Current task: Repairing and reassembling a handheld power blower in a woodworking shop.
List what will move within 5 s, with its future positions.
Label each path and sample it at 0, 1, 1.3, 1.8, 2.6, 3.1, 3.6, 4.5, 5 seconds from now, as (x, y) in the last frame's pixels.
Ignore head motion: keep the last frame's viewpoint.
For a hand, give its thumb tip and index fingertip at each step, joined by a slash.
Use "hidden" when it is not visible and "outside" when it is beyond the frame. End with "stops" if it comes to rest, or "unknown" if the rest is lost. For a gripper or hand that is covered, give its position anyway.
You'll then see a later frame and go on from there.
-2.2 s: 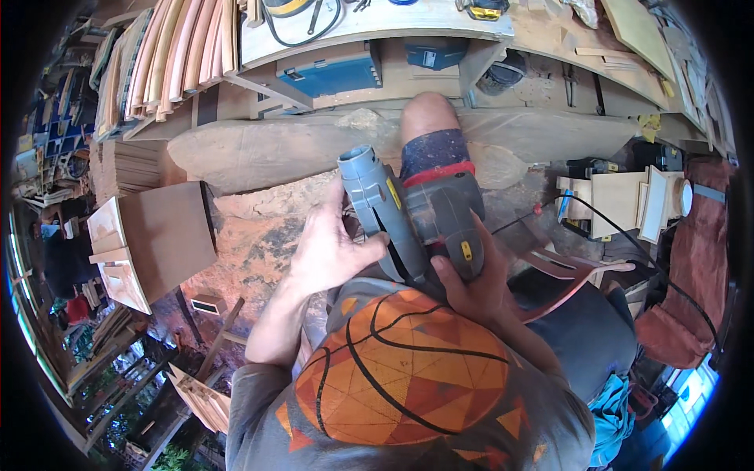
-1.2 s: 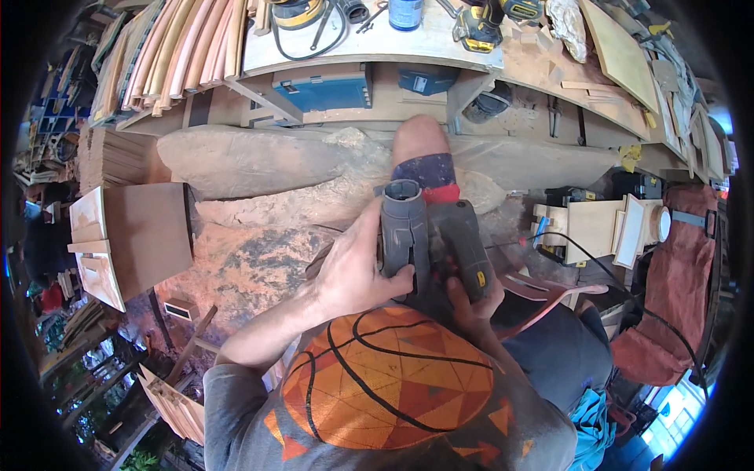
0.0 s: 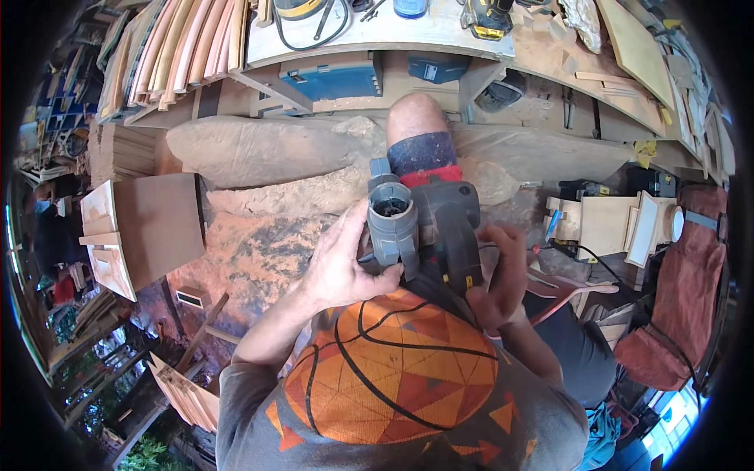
gray power blower body with impeller: (436, 230) (443, 268) (441, 266) (433, 269) (442, 271) (451, 265) (441, 278) (422, 256) (422, 240)
round gray blower housing cover: (384, 238) (392, 251) (388, 244) (380, 237) (394, 240) (400, 239) (390, 244) (360, 231) (374, 220)
left hand: (392, 270)/(382, 194) (393, 285)/(387, 201) (411, 282)/(383, 190) (398, 272)/(384, 189) (426, 255)/(402, 219) (431, 251)/(409, 218) (419, 245)/(396, 216) (383, 230)/(367, 201) (380, 259)/(381, 193)
right hand: (465, 282)/(492, 225) (398, 175)/(384, 202) (383, 161)/(370, 210) (382, 164)/(375, 190) (401, 176)/(396, 179) (425, 215)/(406, 198) (420, 218)/(398, 171) (381, 202)/(368, 193) (409, 232)/(399, 207)

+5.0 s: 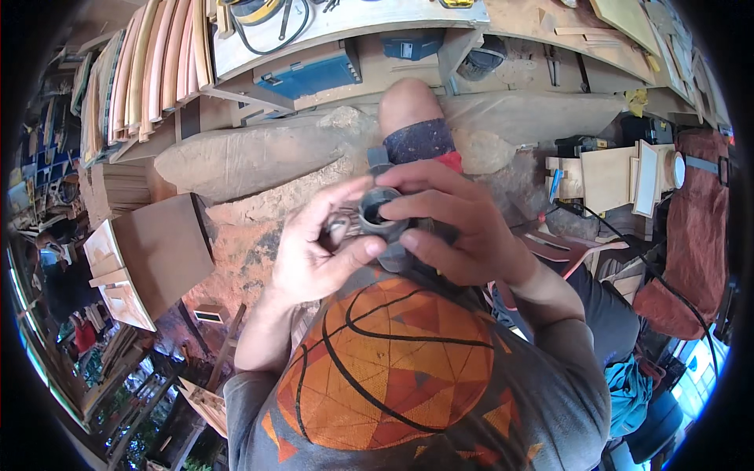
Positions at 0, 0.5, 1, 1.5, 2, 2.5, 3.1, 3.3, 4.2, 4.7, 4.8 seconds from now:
gray power blower body with impeller: (422, 233) (410, 230) (409, 233) (415, 218) (432, 250) (429, 258) (424, 261) (424, 257) (409, 210) (417, 227) (417, 232)
round gray blower housing cover: (370, 219) (352, 227) (356, 228) (360, 227) (362, 228) (362, 235) (345, 226) (341, 226) (349, 227) (364, 238) (364, 242)
left hand: (383, 257)/(372, 189) (370, 260)/(350, 234) (374, 258)/(354, 243) (379, 262)/(337, 187) (407, 254)/(362, 186) (400, 275)/(366, 180) (385, 262)/(356, 194) (346, 258)/(352, 199) (373, 253)/(353, 206) (383, 265)/(367, 219) (379, 263)/(367, 215)
right hand: (407, 227)/(393, 204) (380, 231)/(380, 222) (386, 231)/(385, 221) (388, 250)/(367, 196) (367, 246)/(358, 199) (363, 251)/(367, 211) (348, 250)/(355, 206) (349, 253)/(351, 198) (379, 250)/(363, 213) (404, 272)/(395, 224) (399, 270)/(400, 226)

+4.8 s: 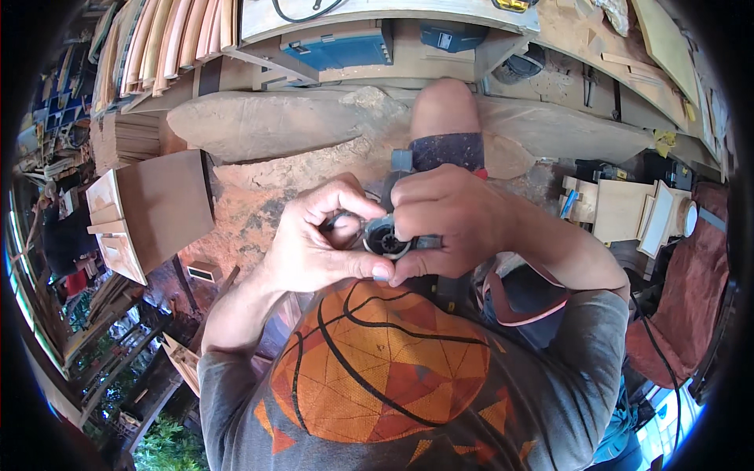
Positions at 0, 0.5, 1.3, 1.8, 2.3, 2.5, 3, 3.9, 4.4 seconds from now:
gray power blower body with impeller: (429, 245) (448, 255) (437, 223) (442, 211) (466, 222) (441, 213) (457, 225) (451, 221) (448, 229)
round gray blower housing cover: (372, 245) (397, 256) (405, 231) (408, 201) (440, 200) (413, 187) (411, 196) (410, 200) (397, 213)
left hand: (384, 269)/(379, 217) (408, 284)/(406, 202) (420, 255)/(393, 183) (410, 237)/(382, 170) (423, 197)/(427, 200) (395, 191)/(398, 198) (380, 192)/(381, 206) (408, 252)/(403, 167) (391, 259)/(406, 199)
right hand: (403, 280)/(413, 235) (425, 274)/(439, 242) (437, 207)/(444, 165) (459, 186)/(463, 145) (491, 177)/(497, 138) (452, 166)/(463, 130) (446, 218)/(466, 156) (426, 224)/(464, 154) (414, 242)/(448, 170)

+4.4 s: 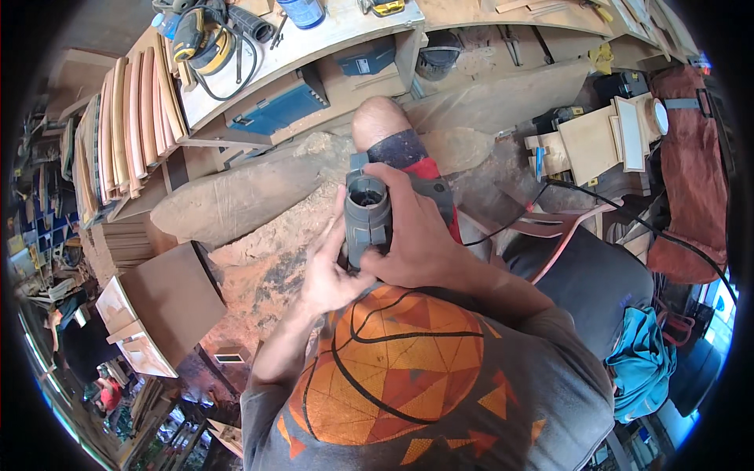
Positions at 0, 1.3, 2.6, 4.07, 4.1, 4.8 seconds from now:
gray power blower body with impeller: (395, 218) (396, 194) (461, 199) (427, 183) (428, 181) (416, 156)
round gray blower housing cover: (358, 226) (318, 202) (232, 154) outside stops
left hand: (369, 269)/(361, 212) (288, 218)/(291, 194) (191, 189)/(197, 176) outside outside (241, 40)/(225, 37)
right hand: (372, 242)/(372, 168) (390, 224)/(381, 175) (530, 149)/(486, 106) (502, 149)/(469, 98) (502, 149)/(469, 98) (488, 113)/(444, 58)

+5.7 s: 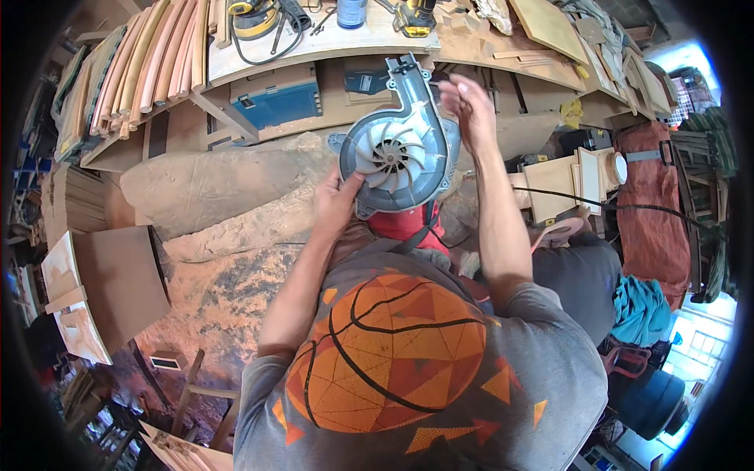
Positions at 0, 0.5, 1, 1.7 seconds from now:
left hand: (360, 173)/(363, 163) (348, 171)/(355, 158) (358, 188)/(330, 146) (405, 209)/(390, 172)
right hand: (454, 92)/(442, 83) (444, 120)/(422, 125) (441, 120)/(420, 127) (445, 122)/(422, 119)

